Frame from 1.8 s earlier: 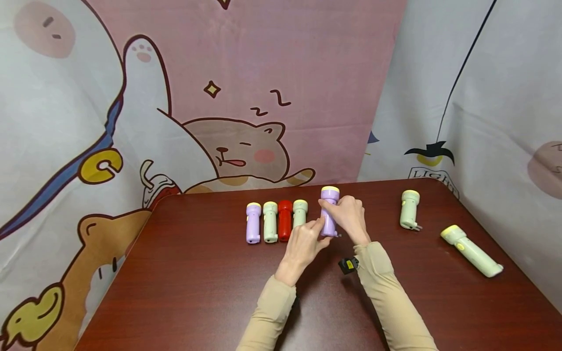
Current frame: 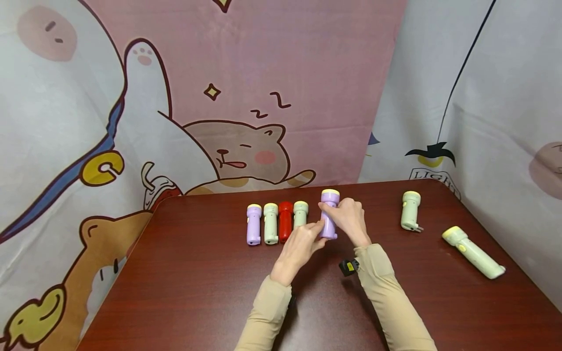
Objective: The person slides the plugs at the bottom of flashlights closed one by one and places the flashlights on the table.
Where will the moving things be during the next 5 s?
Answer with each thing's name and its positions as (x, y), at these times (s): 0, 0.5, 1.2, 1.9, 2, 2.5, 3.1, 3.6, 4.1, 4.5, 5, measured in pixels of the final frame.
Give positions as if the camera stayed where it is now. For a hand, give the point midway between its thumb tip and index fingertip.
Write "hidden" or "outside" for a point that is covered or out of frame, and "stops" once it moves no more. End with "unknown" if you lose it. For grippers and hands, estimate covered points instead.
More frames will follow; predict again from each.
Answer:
purple flashlight: (329, 214) (329, 215) (326, 217) (321, 214) (320, 215) (316, 219) stops
left hand: (329, 232) (329, 233) (326, 232) (305, 227) (301, 226) (292, 231) stops
right hand: (332, 210) (331, 211) (327, 213) (321, 208) (321, 209) (317, 214) (317, 217) (319, 216) (367, 201) (411, 197) (416, 208)

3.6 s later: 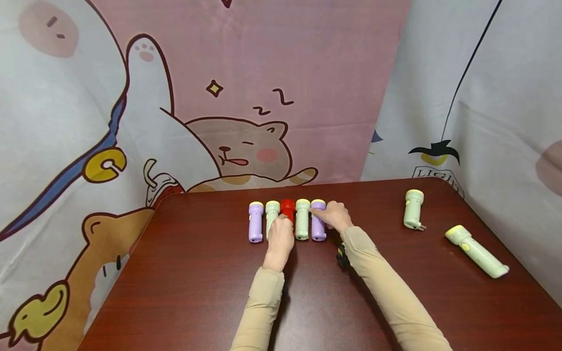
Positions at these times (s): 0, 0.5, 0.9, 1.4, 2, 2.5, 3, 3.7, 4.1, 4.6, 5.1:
pale green flashlight: (413, 209) (413, 209) (412, 209) (412, 209) (413, 210) (398, 201) (373, 196) (343, 201) (334, 206) stops
left hand: (293, 228) (294, 228) (294, 228) (294, 229) (294, 229) (294, 229) (295, 228) (325, 220) (335, 223) stops
right hand: (321, 214) (370, 199) (415, 196) (419, 206) (417, 209) (402, 199) (378, 194) (346, 199) (337, 204) stops

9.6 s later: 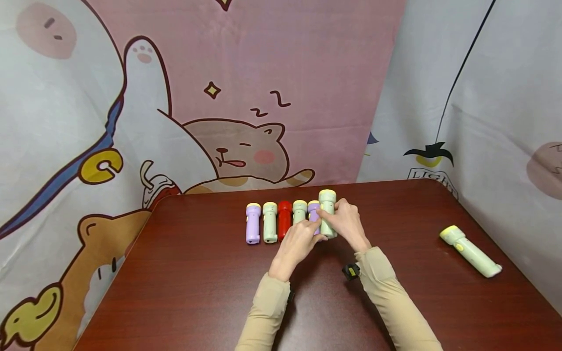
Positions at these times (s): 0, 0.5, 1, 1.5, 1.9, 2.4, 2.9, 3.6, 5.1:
left hand: (327, 232) (309, 224) (305, 232) stops
right hand: (329, 211) (335, 211) (335, 214) (331, 220) (332, 220) (334, 219) (360, 216) (448, 226) (464, 244)

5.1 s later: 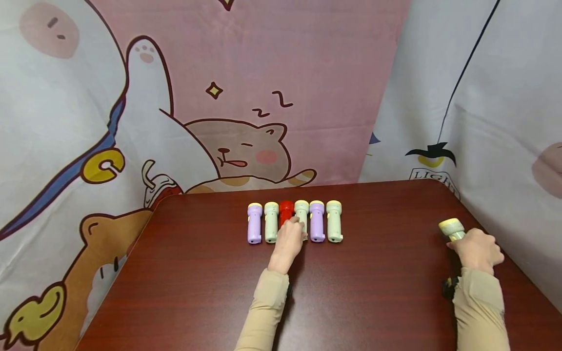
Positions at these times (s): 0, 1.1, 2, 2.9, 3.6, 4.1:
pale green flashlight: (468, 244) (399, 216) (356, 210) (343, 210) stops
left hand: (308, 231) (308, 232) (315, 226) (345, 230) stops
right hand: (466, 245) (401, 214) (357, 209) (343, 209) stops

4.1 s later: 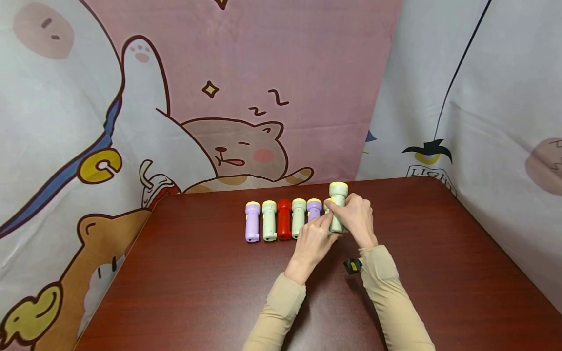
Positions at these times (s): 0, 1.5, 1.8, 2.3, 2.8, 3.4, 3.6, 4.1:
pale green flashlight: (337, 208) (337, 208) (337, 209) (338, 210) (338, 210) (338, 211) (338, 211) (350, 214)
left hand: (340, 224) (338, 226) (338, 226) (338, 227) (338, 227) (338, 230) (339, 231) (329, 224)
right hand: (339, 206) (338, 208) (338, 209) (339, 209) (339, 210) (338, 210) (339, 210) (350, 213)

